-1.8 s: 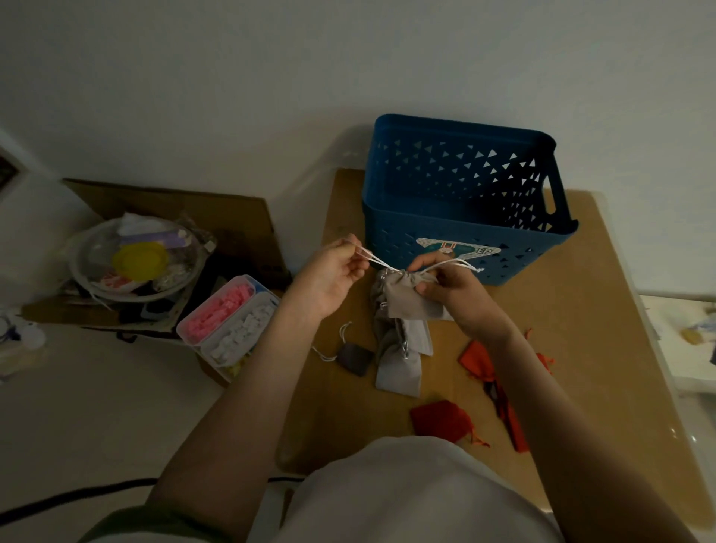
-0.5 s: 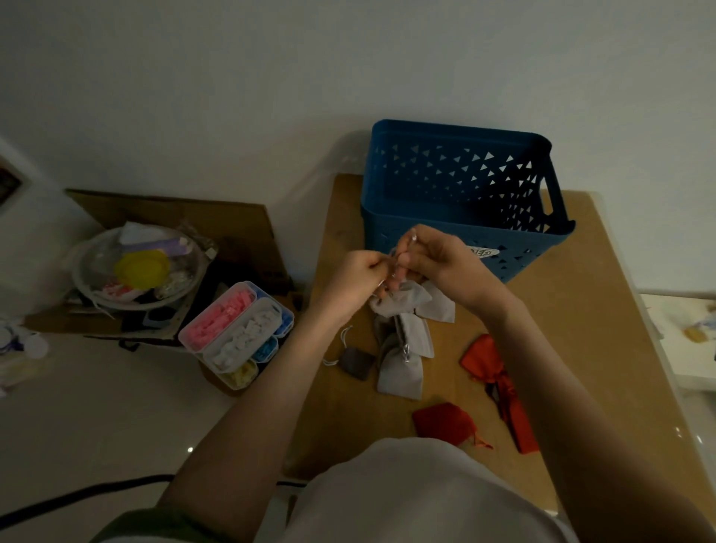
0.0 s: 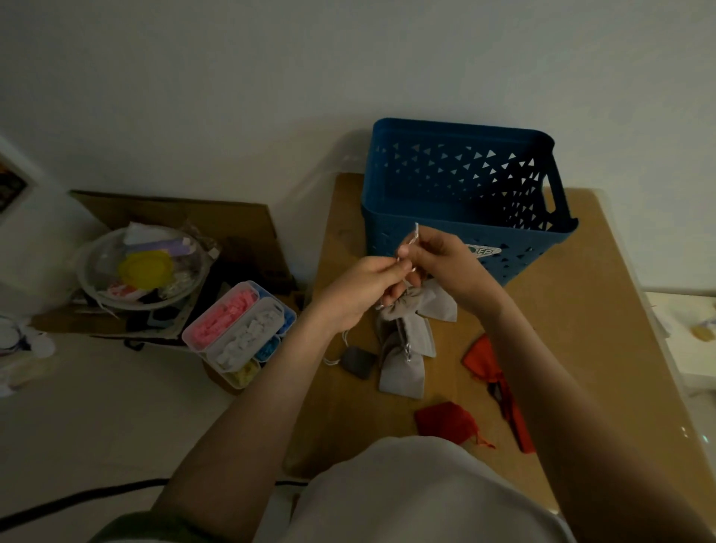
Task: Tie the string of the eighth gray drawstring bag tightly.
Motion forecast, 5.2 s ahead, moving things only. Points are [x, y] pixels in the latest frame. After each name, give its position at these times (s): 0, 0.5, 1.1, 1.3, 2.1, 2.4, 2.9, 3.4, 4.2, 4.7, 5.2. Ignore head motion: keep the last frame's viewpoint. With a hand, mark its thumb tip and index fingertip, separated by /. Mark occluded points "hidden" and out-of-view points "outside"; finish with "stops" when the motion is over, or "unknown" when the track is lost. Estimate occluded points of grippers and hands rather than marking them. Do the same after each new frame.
gray drawstring bag: [403, 302] [417, 314] [404, 318] [399, 307] [407, 306] [413, 288] [404, 294] [384, 319] [399, 303] [410, 304] [401, 314]
left hand: [409, 260]/[418, 283] [399, 261]/[410, 283] [385, 254]/[392, 256] [389, 259]/[391, 259] [392, 253]/[389, 254] [357, 242]/[375, 250] [384, 255]/[387, 278] [386, 237]/[396, 247] [393, 241]/[404, 241] [396, 249]/[408, 248] [407, 261]/[408, 268]
right hand: [397, 248]/[400, 259] [414, 241]/[417, 251] [395, 277]/[390, 281] [399, 273]/[394, 276] [396, 258]/[390, 270] [425, 242]/[410, 255] [435, 246]/[424, 248] [397, 277]/[396, 286] [410, 251]/[395, 241] [399, 248]/[399, 250] [397, 251]/[399, 255]

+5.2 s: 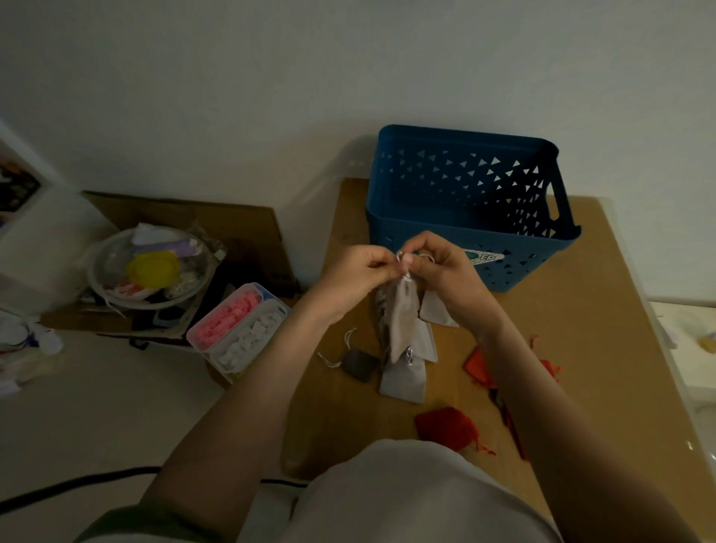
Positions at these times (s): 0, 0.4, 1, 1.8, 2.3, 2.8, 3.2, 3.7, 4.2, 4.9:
gray drawstring bag: [403, 317] [405, 298] [402, 291] [406, 297] [406, 298] [400, 304] [406, 304] [423, 310] [412, 311] [394, 312]
left hand: [409, 265]/[411, 272] [393, 247]/[393, 254] [382, 249]/[396, 255] [384, 251]/[396, 262] [391, 250]/[392, 266] [395, 254]/[405, 260] [398, 256]/[403, 256] [397, 268]/[404, 264] [388, 274]/[393, 272] [389, 266]/[392, 262]
right hand: [400, 255]/[402, 259] [416, 252]/[403, 263] [418, 246]/[420, 272] [399, 267]/[399, 258] [401, 265]/[400, 256] [397, 267]/[392, 271] [397, 269]/[393, 275] [399, 275]/[387, 277] [400, 274]/[397, 278] [399, 249]/[384, 271]

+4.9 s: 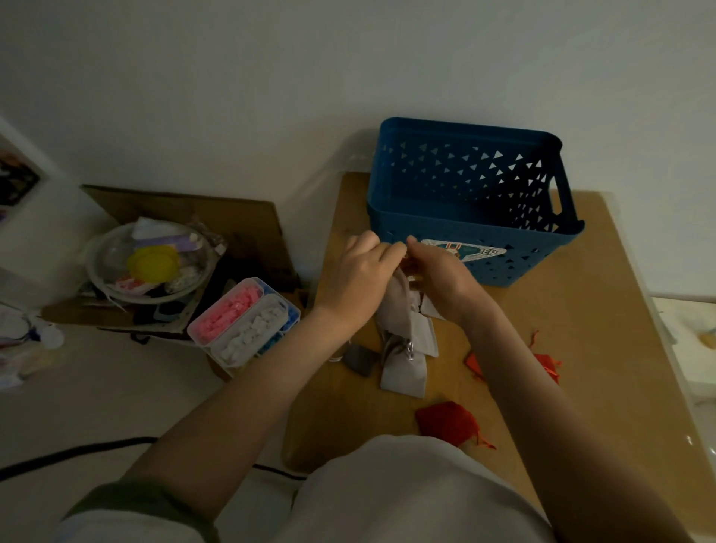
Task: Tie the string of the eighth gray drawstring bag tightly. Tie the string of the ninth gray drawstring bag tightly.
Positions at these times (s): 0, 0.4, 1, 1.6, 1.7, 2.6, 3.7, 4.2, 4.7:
gray drawstring bag: [395, 306] [393, 304] [401, 296] [426, 284] [425, 281] [454, 313] [410, 314] [441, 323] [445, 328]
gray drawstring bag: [424, 336] [424, 336] [424, 336] [424, 336] [424, 336] [424, 336] [400, 331] [407, 312] [413, 313]
left hand: [390, 259]/[394, 256] [402, 255]/[398, 250] [405, 248]/[373, 238] [392, 256]/[395, 256] [404, 256]/[411, 265] [411, 316]/[408, 324] [399, 311]/[398, 314] [404, 297]/[402, 303] [421, 284]/[417, 288]
right hand: [401, 242]/[386, 265] [402, 257]/[394, 257] [414, 254]/[408, 256] [434, 249]/[433, 255] [443, 256]/[435, 260] [460, 314]/[459, 311] [414, 320]/[417, 317] [455, 336]/[458, 336] [431, 284]/[424, 294]

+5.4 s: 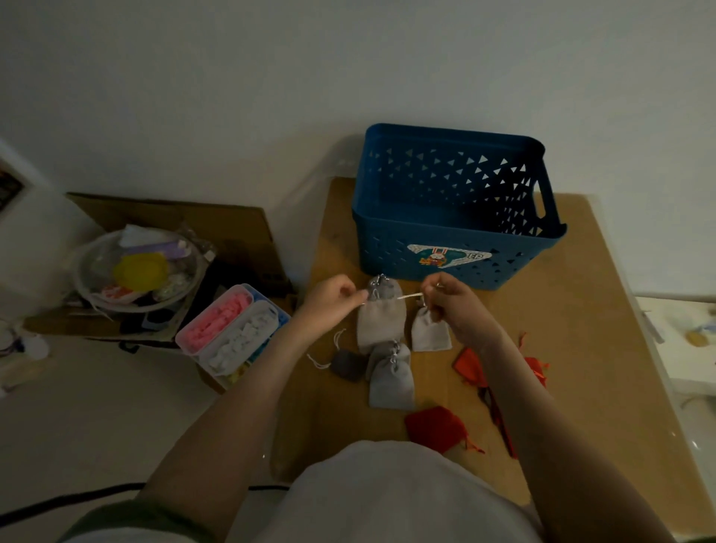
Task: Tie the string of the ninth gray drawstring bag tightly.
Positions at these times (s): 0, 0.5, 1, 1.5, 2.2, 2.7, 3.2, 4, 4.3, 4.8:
gray drawstring bag: [381, 324] [378, 302] [386, 310] [411, 323] [401, 333] [404, 335] [391, 325] [382, 316] [379, 316] [392, 323]
left hand: [368, 290]/[362, 296] [339, 269]/[345, 294] [375, 294]/[384, 288] [405, 298]/[414, 315] [382, 286]/[395, 291] [392, 272]/[386, 275] [380, 275]/[382, 280] [393, 273]/[396, 277] [380, 261]/[380, 264] [391, 282]/[393, 285]
right hand: [426, 291]/[420, 290] [439, 293]/[431, 296] [393, 293]/[390, 287] [390, 279]/[392, 275] [393, 300]/[391, 278] [398, 290]/[379, 286] [398, 290]/[394, 295] [389, 288]/[382, 293] [396, 286]/[393, 293] [395, 278]/[395, 284]

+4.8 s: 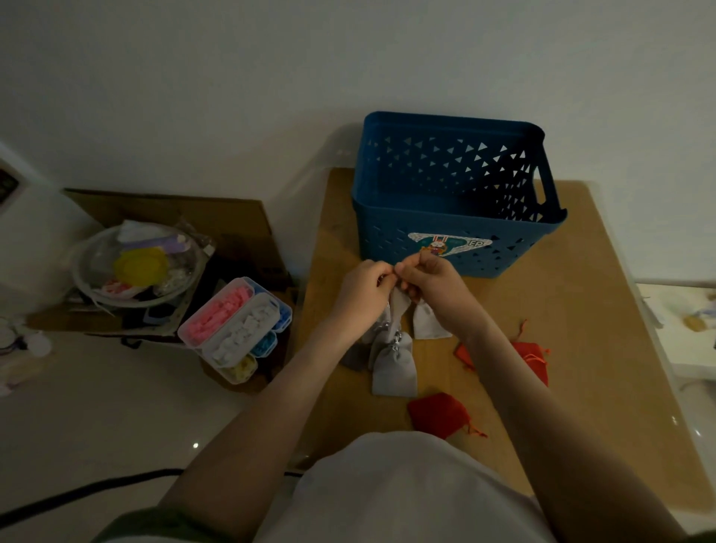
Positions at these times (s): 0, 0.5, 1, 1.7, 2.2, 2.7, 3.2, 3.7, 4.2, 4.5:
gray drawstring bag: [394, 310] [387, 304] [383, 320] [378, 318] [382, 315] [381, 314] [379, 306] [384, 309] [396, 300] [393, 295]
left hand: [392, 270]/[395, 274] [380, 262]/[384, 272] [383, 268]/[393, 280] [386, 266]/[392, 266] [384, 264]/[395, 277] [389, 262]/[396, 274] [392, 254]/[399, 257] [395, 261]/[404, 262] [387, 261]/[388, 263] [385, 268]/[392, 255]
right hand: [397, 266]/[397, 272] [406, 271]/[395, 267] [426, 271]/[424, 288] [394, 284]/[388, 277] [391, 275]/[393, 272] [398, 270]/[399, 269] [393, 267]/[389, 272] [395, 272]/[389, 278] [396, 265]/[390, 278] [400, 253]/[392, 269]

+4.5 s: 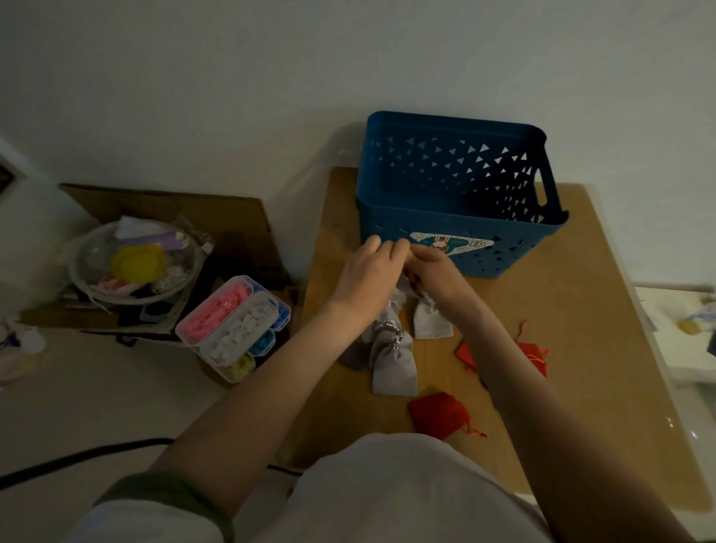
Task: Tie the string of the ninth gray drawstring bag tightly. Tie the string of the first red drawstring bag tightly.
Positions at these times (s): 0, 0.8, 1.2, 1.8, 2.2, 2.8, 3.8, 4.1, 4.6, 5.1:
gray drawstring bag: [398, 293] [402, 298] [399, 302] [413, 292] [432, 304] [441, 343] [448, 344] stops
red drawstring bag: [534, 357] [534, 357] [534, 357] [534, 357] [534, 357] [534, 357] [534, 357] [524, 367] [525, 376] [440, 326]
left hand: [389, 266]/[397, 254] [398, 277]/[408, 265] [406, 262]/[387, 252] [395, 271]/[403, 275] [420, 288]/[417, 294] [404, 306]/[401, 310] [398, 332]/[398, 329] [432, 343]/[442, 347] [458, 339]/[460, 340] [439, 289]/[437, 307]
right hand: [404, 251]/[396, 267] [406, 267]/[400, 270] [413, 272]/[408, 274] [430, 277]/[429, 282] [434, 276]/[431, 283] [441, 329]/[447, 318] [483, 362]/[508, 330] [503, 384]/[545, 363] [519, 338]/[516, 345] [442, 303]/[435, 295]

